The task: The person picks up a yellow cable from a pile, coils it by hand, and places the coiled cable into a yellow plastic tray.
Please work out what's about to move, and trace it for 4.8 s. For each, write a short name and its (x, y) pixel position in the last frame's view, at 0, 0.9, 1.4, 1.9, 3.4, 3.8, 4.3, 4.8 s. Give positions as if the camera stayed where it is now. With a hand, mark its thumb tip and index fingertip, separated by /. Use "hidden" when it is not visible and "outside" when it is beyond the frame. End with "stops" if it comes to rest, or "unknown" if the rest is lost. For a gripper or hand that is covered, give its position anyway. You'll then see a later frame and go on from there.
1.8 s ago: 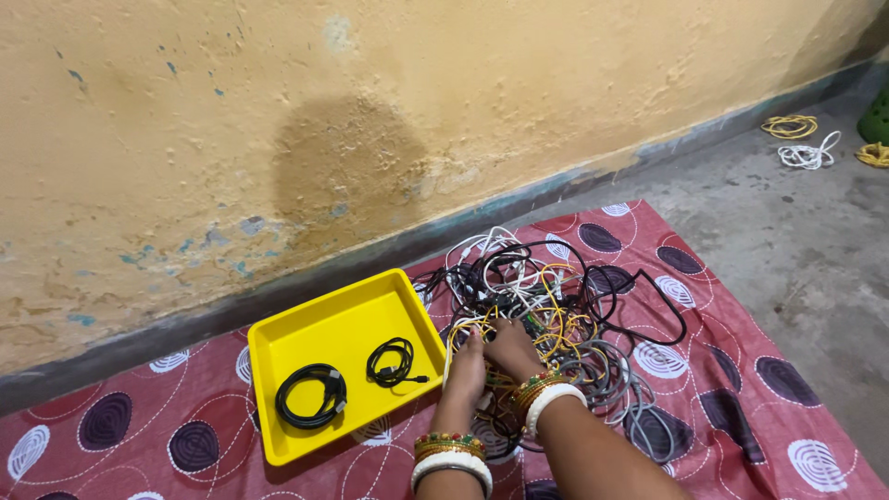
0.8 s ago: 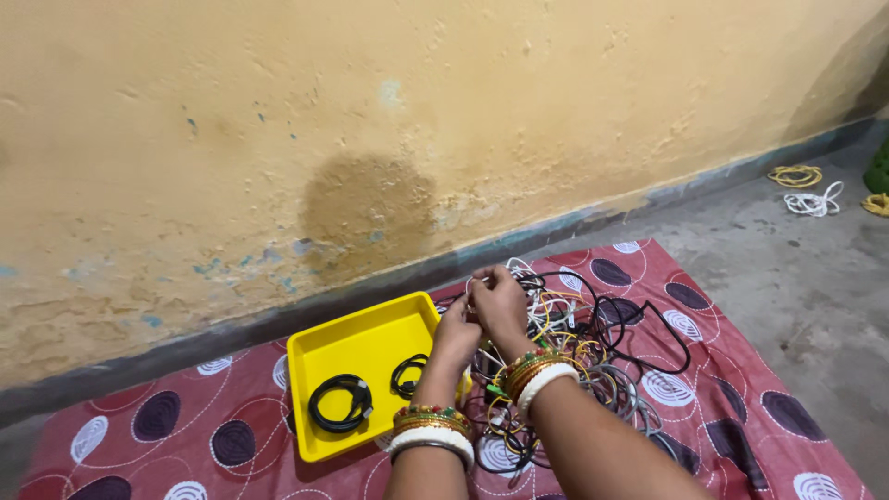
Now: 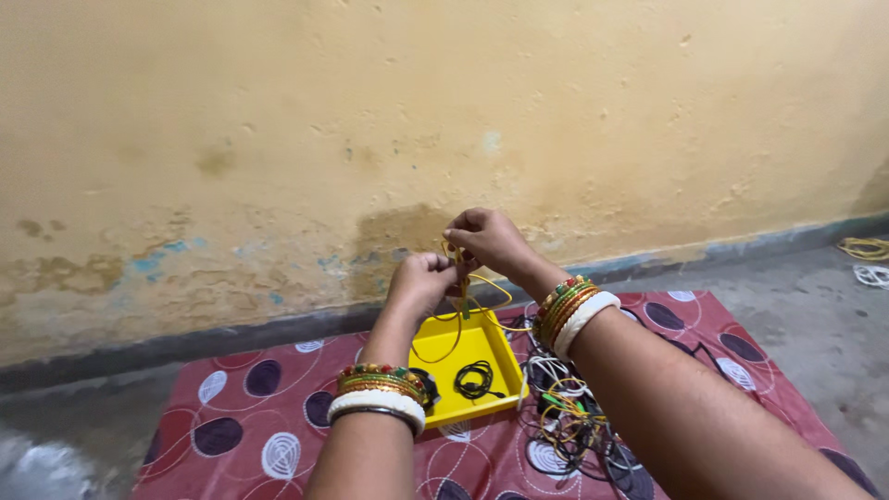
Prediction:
yellow cable with green connectors: (458, 282) (433, 277) (428, 275) (454, 295) (463, 286) (462, 284) (454, 277) (462, 289)
left hand: (465, 269)/(459, 278) (427, 271)/(425, 274) (380, 258)/(382, 269) (412, 262)/(428, 274) (429, 243)/(446, 262) (435, 274)/(429, 280) (442, 263)/(447, 276) (447, 262)/(453, 279)
right hand: (449, 233)/(449, 237) (429, 241)/(421, 252) (481, 224)/(473, 235) (496, 273)/(493, 271) (477, 277)/(470, 274) (482, 264)/(477, 263) (469, 236)/(468, 240) (469, 263)/(470, 256)

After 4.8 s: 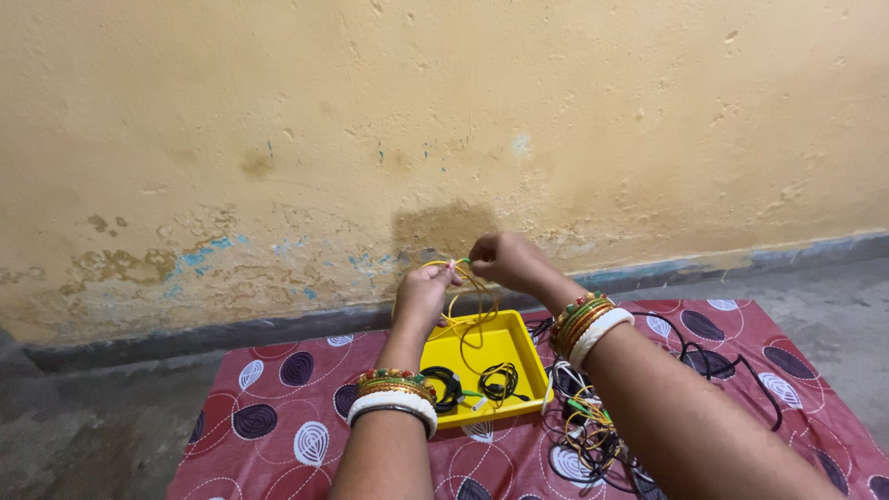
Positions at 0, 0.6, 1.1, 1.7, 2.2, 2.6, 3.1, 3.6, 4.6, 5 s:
yellow cable with green connectors: (467, 294) (466, 304) (478, 285) (451, 318) (479, 286) (489, 286) (472, 283) (479, 298) (470, 279) (465, 285)
left hand: (451, 266)/(458, 284) (447, 263)/(463, 273) (357, 248)/(374, 247) (384, 241)/(399, 245) (404, 259)/(395, 259) (413, 242)/(431, 252) (415, 217)/(433, 212) (393, 245)/(402, 243) (432, 240)/(449, 270) (349, 246)/(371, 254)
right hand: (474, 268)/(475, 261) (465, 269)/(459, 269) (542, 266)/(534, 262) (486, 318)/(468, 298) (464, 254)/(464, 253) (457, 243)/(456, 247) (484, 307)/(475, 305) (480, 297)/(473, 298) (487, 248)/(479, 244) (495, 292)/(502, 299)

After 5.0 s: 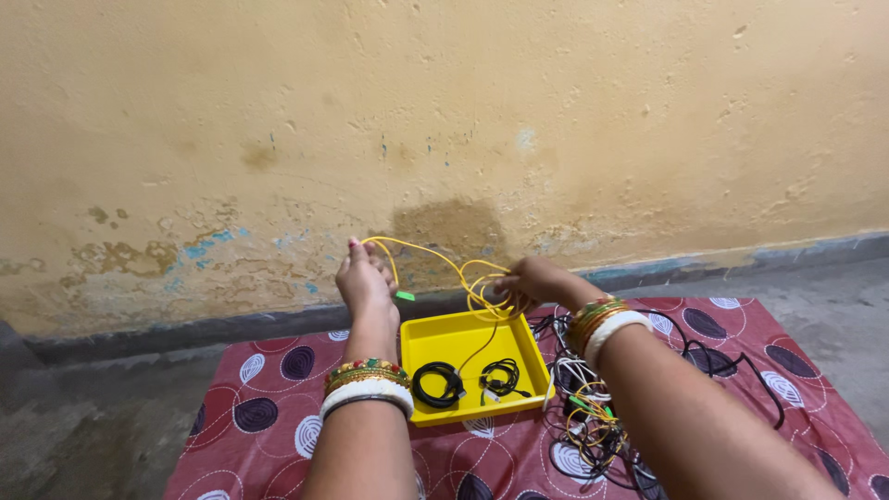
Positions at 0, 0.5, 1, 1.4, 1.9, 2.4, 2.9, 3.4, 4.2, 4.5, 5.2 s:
yellow cable with green connectors: (465, 281) (487, 261) (487, 289) (463, 288) (467, 271) (445, 290) (450, 285) (470, 291) (467, 277) (477, 280) (451, 292)
left hand: (349, 240)/(372, 249) (289, 297)/(317, 288) (301, 263)/(327, 259) (442, 234)/(435, 263) (454, 307)/(422, 274) (373, 240)/(381, 265) (418, 235)/(416, 260) (380, 208)/(404, 206) (432, 240)/(446, 254) (448, 241)/(456, 269) (370, 223)/(388, 217)
right hand: (495, 288)/(501, 295) (590, 257)/(574, 256) (571, 253)/(556, 260) (490, 239)/(481, 256) (528, 205)/(519, 212) (537, 257)/(535, 266) (465, 253)/(458, 275) (486, 311)/(478, 311) (455, 257)/(460, 252) (469, 255)/(470, 252) (509, 321)/(490, 317)

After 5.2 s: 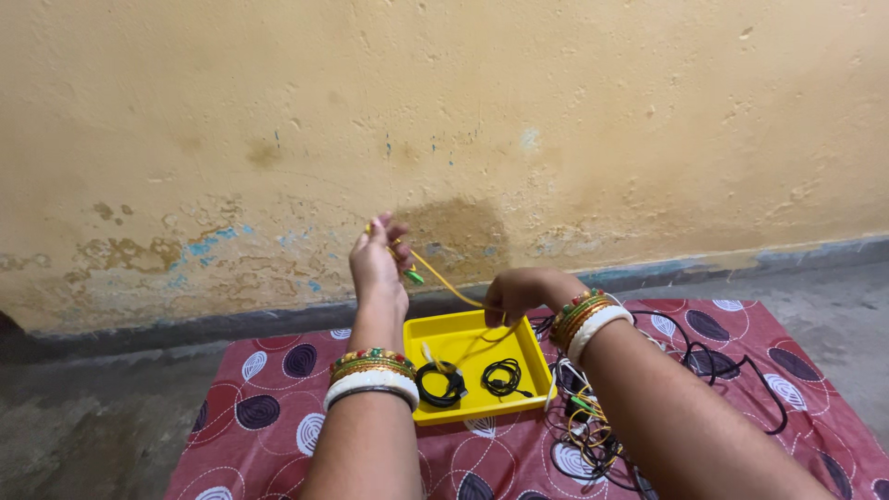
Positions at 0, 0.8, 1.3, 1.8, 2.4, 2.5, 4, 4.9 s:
yellow cable with green connectors: (451, 292) (467, 293) (482, 258) (476, 245) (472, 273) (472, 273) (448, 256) (450, 262)
left hand: (371, 221)/(389, 216) (460, 254)/(459, 286) (433, 244)/(433, 269) (370, 223)/(390, 241) (463, 262)/(441, 275) (464, 265)/(454, 271) (435, 237)/(437, 243) (438, 240)/(444, 245)
right hand: (510, 321)/(491, 317) (472, 268)/(475, 253) (508, 239)/(500, 259) (549, 238)/(537, 244) (496, 227)/(486, 237) (492, 227)/(482, 237) (474, 238)/(456, 224) (468, 260)/(467, 251)

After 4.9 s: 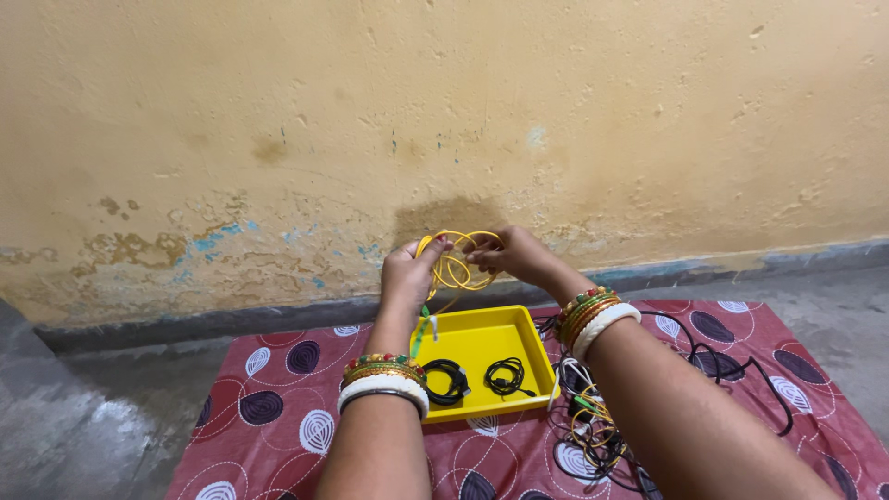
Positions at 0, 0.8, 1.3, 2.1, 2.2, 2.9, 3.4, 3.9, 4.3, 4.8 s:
yellow cable with green connectors: (454, 262) (461, 257) (458, 262) (446, 252) (453, 254) (455, 254) (465, 274) (470, 243) (447, 260) (401, 284)
left hand: (442, 240)/(448, 246) (461, 262)/(459, 268) (458, 268)/(455, 272) (426, 273)/(409, 278) (438, 270)/(432, 272) (441, 247)/(449, 246) (446, 257)/(451, 257) (412, 231)/(423, 246) (400, 233)/(412, 247) (359, 235)/(371, 245)
right hand: (472, 261)/(471, 252) (474, 227)/(479, 231) (459, 254)/(474, 257) (529, 194)/(534, 207) (544, 191)/(534, 207) (479, 271)/(471, 262) (455, 242)/(455, 235) (534, 215)/(534, 222) (511, 228)/(515, 246) (527, 323)/(548, 316)

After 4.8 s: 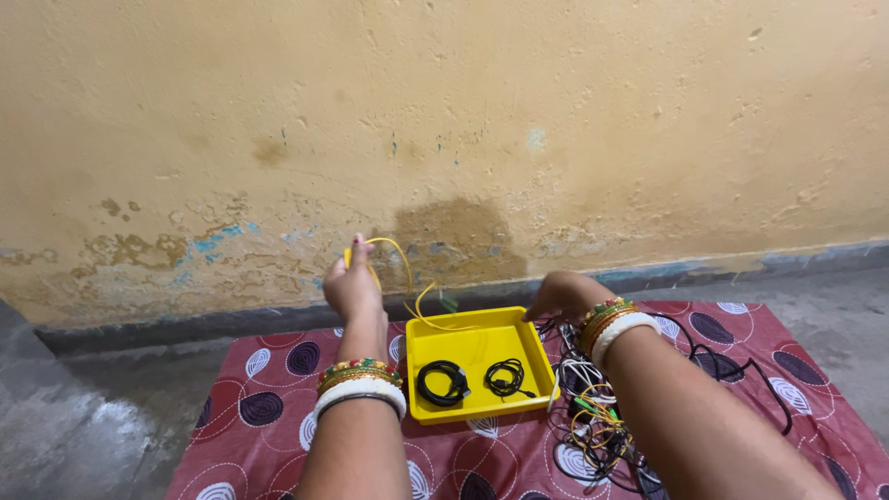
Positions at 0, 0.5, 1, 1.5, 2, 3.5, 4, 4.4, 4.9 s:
yellow cable with green connectors: (400, 282) (434, 261) (423, 297) (459, 271) (438, 258) (438, 247) (416, 260) (439, 258) (443, 260)
left hand: (359, 233)/(371, 244) (400, 216)/(416, 233) (415, 234)/(434, 242) (438, 241)/(455, 265) (411, 207)/(433, 209) (407, 235)/(424, 241) (397, 236)/(414, 234) (430, 260)/(447, 259) (421, 238)/(439, 260)
right hand: (527, 322)/(548, 315) (446, 243)/(438, 251) (442, 326)/(453, 331) (459, 242)/(466, 238) (456, 304)/(466, 315) (502, 192)/(498, 200) (423, 298)/(438, 310) (443, 217)/(449, 235) (484, 272)/(497, 266)

